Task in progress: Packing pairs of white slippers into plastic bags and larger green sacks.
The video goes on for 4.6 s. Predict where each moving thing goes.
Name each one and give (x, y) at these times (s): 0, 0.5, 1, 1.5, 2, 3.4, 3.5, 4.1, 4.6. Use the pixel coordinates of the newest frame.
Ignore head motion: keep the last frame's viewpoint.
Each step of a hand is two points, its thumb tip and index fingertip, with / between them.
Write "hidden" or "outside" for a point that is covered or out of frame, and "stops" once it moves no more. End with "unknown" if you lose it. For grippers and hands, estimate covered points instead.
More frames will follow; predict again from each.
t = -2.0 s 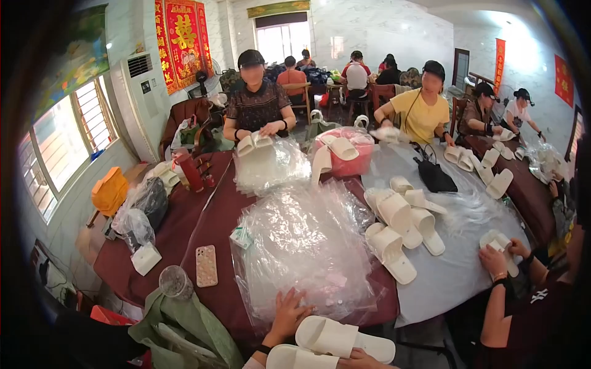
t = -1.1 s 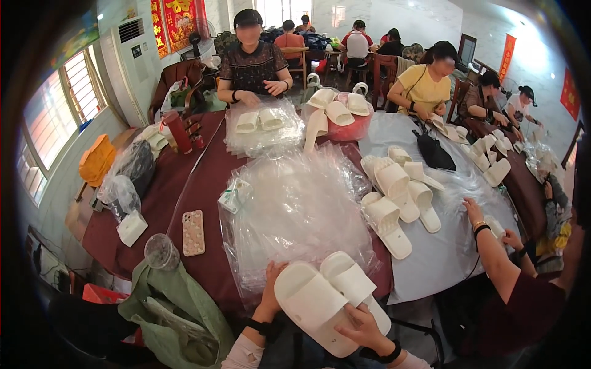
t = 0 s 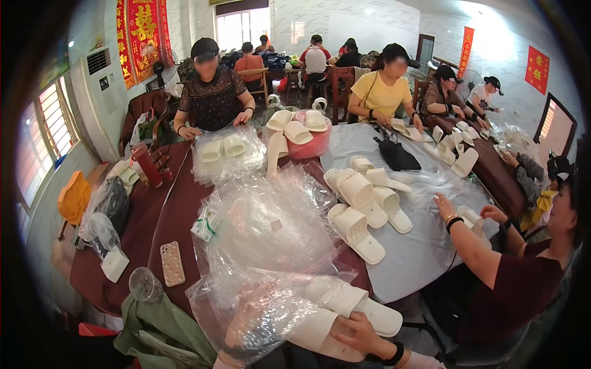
pair of white slippers: (340, 318) (336, 310) (331, 308) (324, 308) (318, 306) (318, 294) (317, 292) (300, 254) (275, 237)
clear plastic bag: (263, 309) (276, 318) (264, 262) (258, 235) (262, 256) (270, 265) (270, 265) (285, 265) (271, 245)
left hand: (275, 308)/(282, 291) (286, 310)/(298, 297) (274, 269)/(275, 256) (279, 254)/(276, 242) (289, 289)/(288, 277) (312, 304)/(327, 294) (313, 305)/(329, 295) (269, 289)/(268, 268) (246, 253)/(227, 239)
right hand: (333, 337)/(335, 321) (332, 335)/(339, 316) (326, 329)/(331, 313) (317, 328)/(318, 312) (311, 328)/(313, 311) (305, 314)/(307, 298) (304, 314)/(306, 297) (292, 272)/(296, 249) (275, 253)/(276, 234)

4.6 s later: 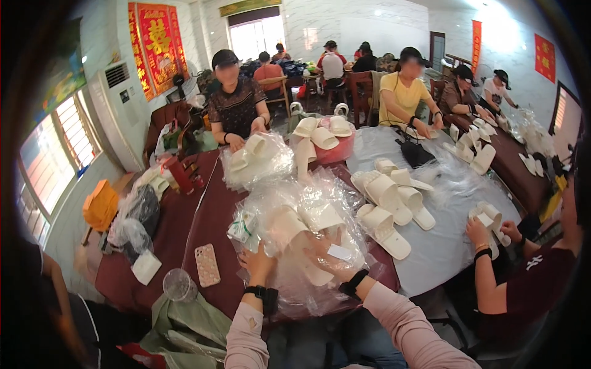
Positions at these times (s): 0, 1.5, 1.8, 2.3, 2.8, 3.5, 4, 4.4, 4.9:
pair of white slippers: (309, 236) (314, 251) (298, 259) (305, 254) (311, 251) (320, 251) (322, 249) stops
clear plastic bag: (305, 244) (310, 255) (300, 264) (304, 261) (314, 258) (319, 257) (322, 255) (321, 254) (319, 251)
left hand: (279, 253)/(261, 241) (266, 256)/(254, 244) (254, 260)/(248, 250) (268, 258)/(259, 250) (306, 276)/(285, 260) (316, 289)/(316, 272) (293, 293)/(290, 281) (301, 294)/(294, 282) (299, 297)/(295, 286)
right hand: (309, 252)/(310, 234) (346, 241)/(344, 238) (343, 239)/(336, 242) (349, 239)/(348, 240) (367, 276)/(378, 259) (355, 284)/(359, 278) (353, 281)/(357, 277) (335, 293)/(330, 278) (328, 292)/(326, 281)

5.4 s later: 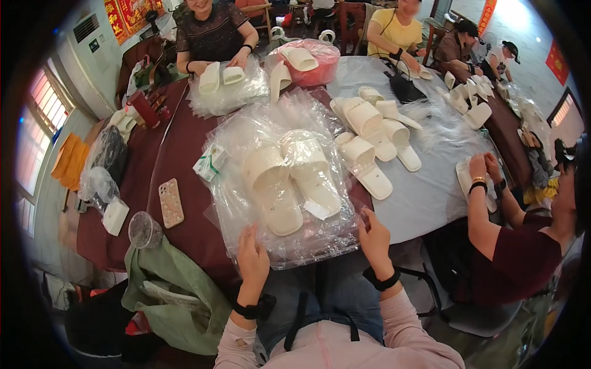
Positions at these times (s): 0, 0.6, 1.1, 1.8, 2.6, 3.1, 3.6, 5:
pair of white slippers: (292, 181) (297, 194) (297, 210) (319, 178) (169, 302) (170, 293) stops
clear plastic bag: (295, 189) (299, 198) (299, 213) (322, 178) (172, 303) (169, 293) stops
single white slipper: (369, 127) (369, 127) (369, 127) (369, 127) (369, 127) (369, 127) (369, 127) (369, 145)
left hand: (255, 241)/(250, 223) (271, 251)/(277, 247) (322, 280)/(328, 271) (181, 301)/(171, 315) (158, 350)/(156, 353) (152, 298)/(143, 296) (281, 229)/(272, 211) (288, 229)/(280, 213)
right hand: (361, 220)/(365, 207) (387, 220)/(376, 208) (325, 260)/(327, 234) (379, 211)/(377, 198) (201, 314)/(194, 296) (217, 276)/(212, 252) (326, 197)/(335, 182) (372, 178)/(370, 160)

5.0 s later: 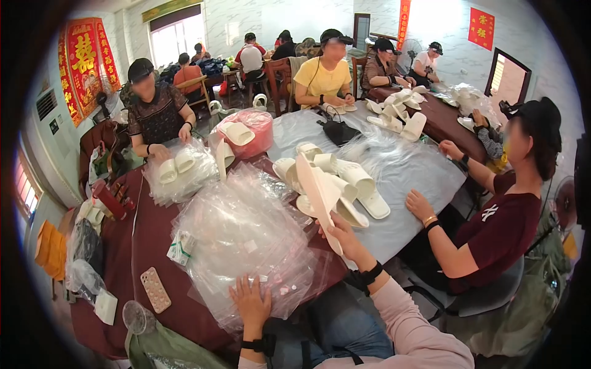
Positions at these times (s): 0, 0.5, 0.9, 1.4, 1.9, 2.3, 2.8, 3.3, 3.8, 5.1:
pair of white slippers: (325, 210) (320, 218) (298, 249) (298, 253) (309, 244) (307, 252) (305, 252) (301, 255) (307, 261) (298, 311)
clear plastic bag: hidden hidden hidden hidden hidden hidden hidden (232, 266) (232, 266) (243, 255)
left hand: (269, 290)/(257, 277) (268, 290)/(257, 277) (267, 291)/(256, 278) (265, 299)/(256, 289) outside outside outside outside (248, 360)/(254, 352) (225, 283)/(232, 275)
right hand: (327, 225)/(322, 209) (335, 241)/(323, 215) (297, 286)/(292, 259) (299, 283)/(295, 273) (307, 260)/(309, 238) (306, 264)/(308, 242) (305, 266)/(306, 244) (301, 272)/(304, 255) (314, 275)/(311, 256) (319, 325)/(306, 315)

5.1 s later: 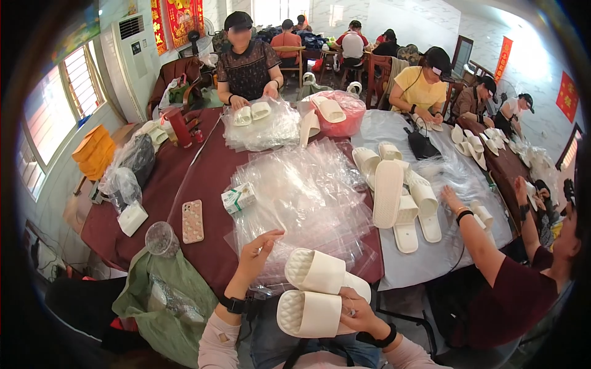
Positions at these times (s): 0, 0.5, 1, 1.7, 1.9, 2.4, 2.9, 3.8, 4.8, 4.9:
pair of white slippers: (323, 293) (345, 277) (351, 273) (354, 265) (348, 273) (341, 278) (330, 284) (334, 274) (282, 270) (251, 311)
clear plastic bag: (300, 221) (304, 224) (310, 222) (313, 223) (308, 226) (304, 225) (299, 229) (290, 237) (260, 272) (248, 323)
left hand: (271, 240)/(280, 236) (290, 270)/(298, 259) (311, 282)/(320, 271) (322, 280)/(335, 272) (314, 272)/(313, 267) (311, 274)/(293, 267) (287, 265)/(280, 262) (303, 270)/(298, 246) (325, 327)/(331, 310) (294, 339)/(292, 315)
right hand: (335, 315)/(329, 300) (334, 296)/(338, 286) (336, 285)/(343, 274) (333, 290)/(340, 288) (330, 290)/(337, 286) (327, 296)/(334, 287) (323, 303)/(331, 294) (336, 288)/(345, 272) (278, 341)/(265, 315) (289, 356)/(270, 325)

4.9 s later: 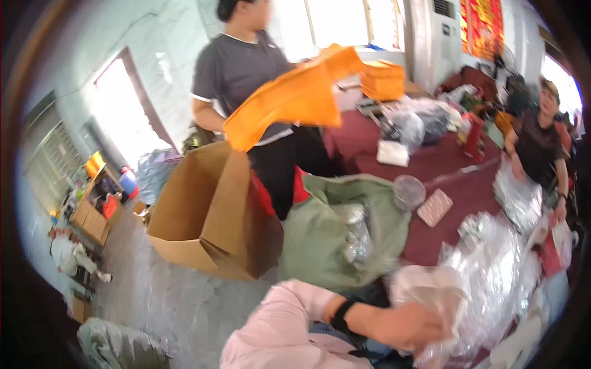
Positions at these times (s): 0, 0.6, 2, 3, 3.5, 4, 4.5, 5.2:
pair of white slippers: (427, 304) (380, 314) (346, 241) stops
clear plastic bag: (429, 309) (386, 309) (350, 241) stops
green woven sack: (344, 231) (344, 231) (337, 224) (338, 229) (348, 231) (356, 237) (355, 242) (348, 243)
clear round plastic tub: (408, 192) (408, 192) (408, 192) (408, 192) (408, 192) (408, 192) (424, 186) (432, 184)
left hand: (417, 347)/(445, 335) (376, 317)/(394, 317) (294, 249)/(299, 250) (299, 255)/(304, 259) (297, 254)/(300, 264) (368, 233)/(364, 220) (415, 211)/(418, 188) (324, 223)/(308, 218)
right hand: (376, 349)/(408, 323) (366, 337)/(384, 318) (347, 279)/(355, 264) (336, 290)/(342, 273) (357, 282)/(356, 277) (369, 289)/(369, 287) (362, 296)/(362, 293) (369, 303)/(369, 296)

